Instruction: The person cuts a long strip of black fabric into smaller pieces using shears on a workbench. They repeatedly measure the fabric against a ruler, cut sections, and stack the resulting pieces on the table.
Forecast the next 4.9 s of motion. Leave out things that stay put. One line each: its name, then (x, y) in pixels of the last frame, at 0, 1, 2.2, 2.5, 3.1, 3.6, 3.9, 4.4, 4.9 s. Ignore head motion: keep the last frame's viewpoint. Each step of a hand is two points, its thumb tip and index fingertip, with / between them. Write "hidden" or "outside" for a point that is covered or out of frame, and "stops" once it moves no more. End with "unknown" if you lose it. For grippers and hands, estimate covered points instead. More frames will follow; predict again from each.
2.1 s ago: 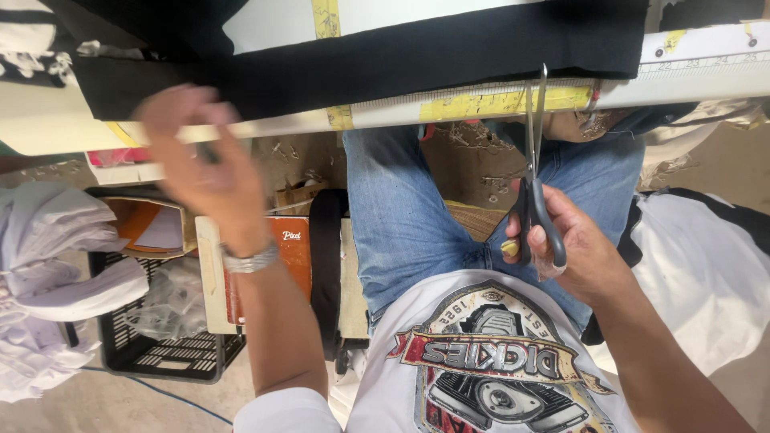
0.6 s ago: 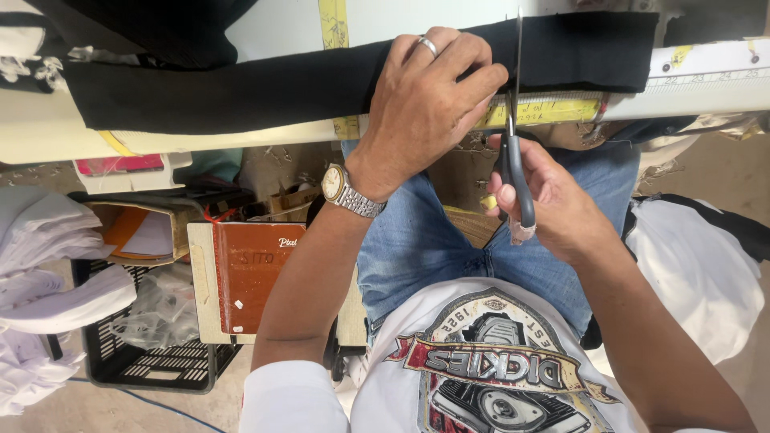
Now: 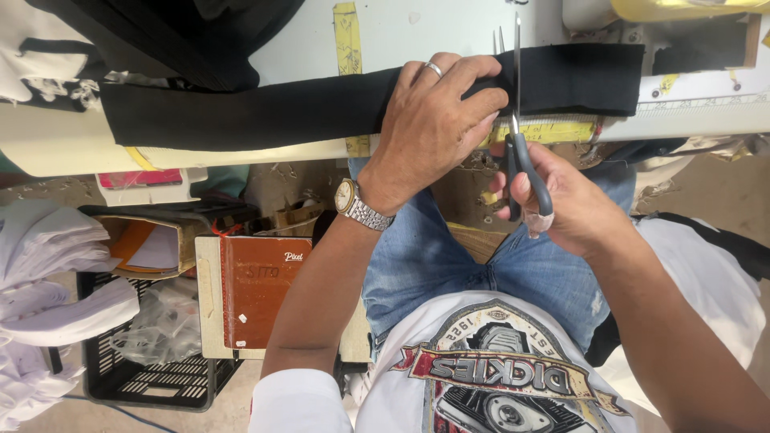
black-handled shears: (516, 138) (516, 123) (523, 210) (518, 217) (510, 181) (512, 157) (511, 139) (512, 126) (542, 207)
left hand: (487, 118)/(497, 111) (488, 116)/(495, 114) (487, 118)/(498, 109) (490, 113)/(494, 115) (494, 107)/(497, 119) (486, 110)/(496, 120) (487, 121)/(498, 120) (503, 119)/(501, 117) (496, 133)/(500, 120)
right hand: (523, 188)/(490, 164) (521, 172)/(493, 160) (525, 267)/(496, 236) (521, 270)/(495, 241) (512, 234)/(490, 205) (504, 206)/(489, 186) (523, 189)/(484, 171) (514, 167)/(490, 175) (543, 271)/(508, 234)

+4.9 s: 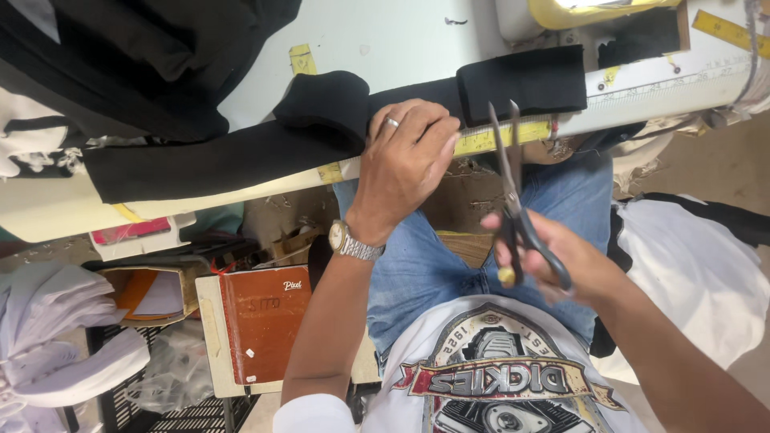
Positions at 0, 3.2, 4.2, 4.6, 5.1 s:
long black fabric strip: (325, 130) (335, 296) (316, 305) (318, 316) (303, 338)
left hand: (457, 144)/(459, 131) (326, 233)/(301, 227) (331, 301)/(289, 264) (326, 286)/(314, 271) outside
right hand: (521, 268)/(488, 236) (602, 215)/(596, 203) (338, 268)/(322, 241) (328, 258)/(320, 239) (318, 237)/(306, 222)

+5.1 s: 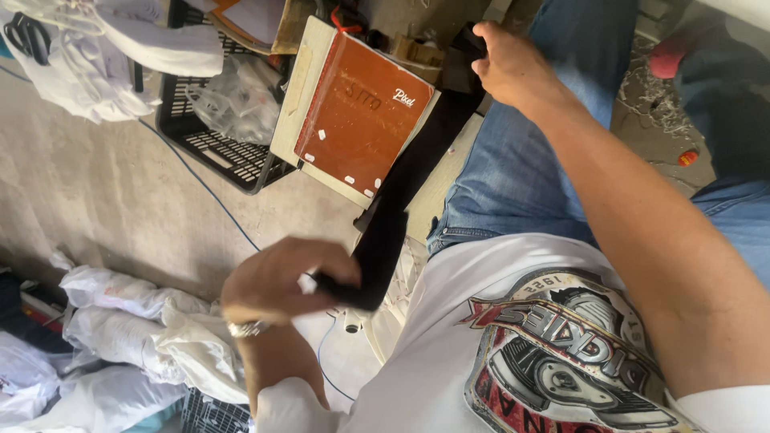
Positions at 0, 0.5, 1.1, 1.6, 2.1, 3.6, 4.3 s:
long black fabric strip: (411, 168) (422, 152) (430, 140) (482, 156) stops
long black fabric strip: hidden (544, 152) (757, 143) outside outside outside outside
left hand: (342, 301)/(354, 286) (592, 173)/(567, 136) (414, 194)/(418, 177) (752, 300)/outside outside outside outside
right hand: (483, 66)/(480, 36) (508, 214)/(499, 174) outside/(747, 160) (722, 249)/(735, 224) outside outside outside

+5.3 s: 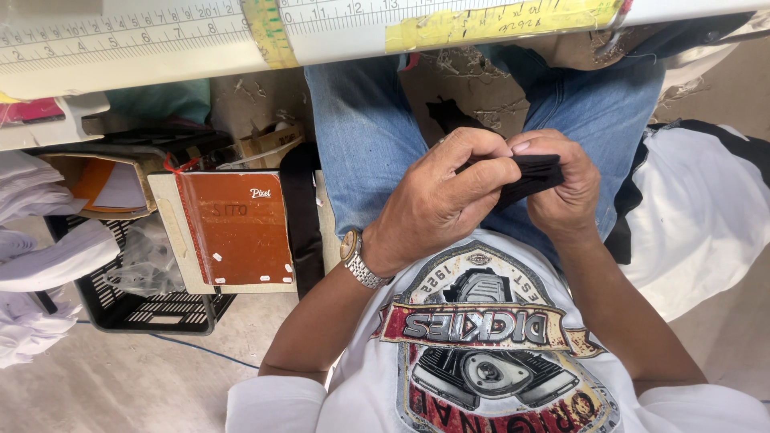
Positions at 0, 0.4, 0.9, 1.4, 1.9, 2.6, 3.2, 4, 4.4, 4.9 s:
long black fabric strip: (532, 176) (529, 175) (528, 172) (526, 172) (520, 170) (509, 149) (503, 163) (492, 146) (497, 144) (498, 153)
left hand: (497, 178)/(514, 182) (497, 176)/(516, 182) (499, 176)/(518, 178) (491, 174)/(512, 175) (493, 170)/(501, 159) (493, 182)/(495, 168) (481, 181)/(483, 179) (499, 190)/(487, 160) (482, 165)/(480, 162) (484, 170)/(483, 162)
right hand: (520, 163)/(525, 159) (520, 163)/(524, 161) (516, 165)/(519, 160) (516, 162)/(518, 159) (515, 166)/(520, 166) (506, 163)/(509, 145) (498, 171)/(499, 157) (501, 176)/(523, 134) (493, 166)/(509, 139) (492, 169)/(503, 146)

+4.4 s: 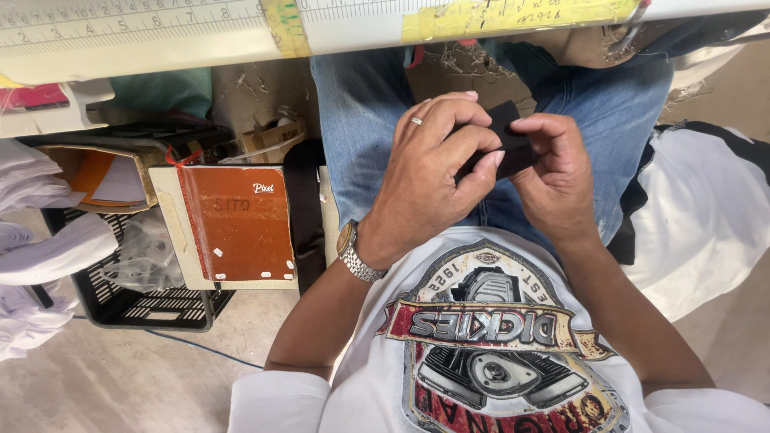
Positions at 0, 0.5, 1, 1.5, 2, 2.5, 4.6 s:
long black fabric strip: (510, 140) (510, 149) (504, 145) (508, 138) (505, 136) (502, 141) (548, 127)
left hand: (496, 160)/(493, 157) (497, 165)/(497, 157) (505, 176)/(496, 151) (499, 161)/(492, 150) (500, 158)/(488, 147) (482, 155)/(482, 150) (425, 169)/(428, 90)
right hand: (504, 162)/(521, 135) (502, 165)/(514, 142) (507, 154)/(514, 141) (503, 154)/(512, 141) (507, 157)/(510, 141) (503, 169)/(518, 138) (593, 152)/(610, 137)

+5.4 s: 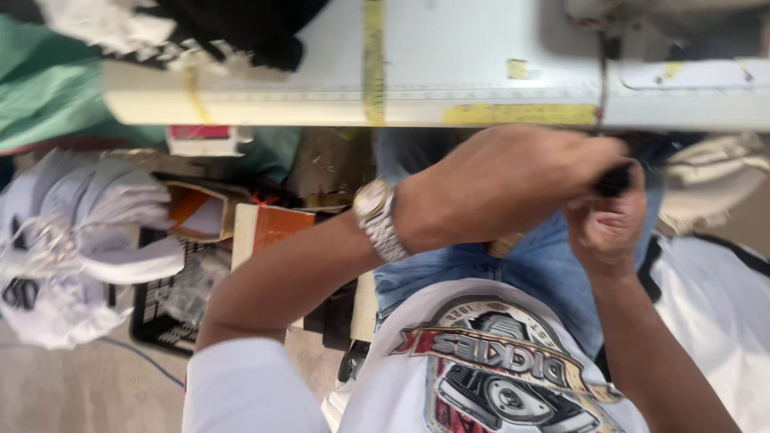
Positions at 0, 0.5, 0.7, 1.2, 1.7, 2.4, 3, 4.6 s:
long black fabric strip: (614, 180) (451, 86) (432, 62) (399, 71) (392, 64) (423, 61) (367, 72) (434, 52)
left hand: (580, 187)/(588, 190) (159, 22)/(134, 46) (221, 64)/(220, 64) (216, 64)/(200, 72) (210, 63)/(194, 75) (200, 64)/(196, 68) (281, 83)/(261, 68) (302, 93)/(289, 74)
right hand: (577, 199)/(598, 181) (650, 179)/(658, 194) (601, 57)/(618, 38) (545, 79)/(536, 55) (547, 64)/(534, 41) (283, 118)/(258, 70) unknown

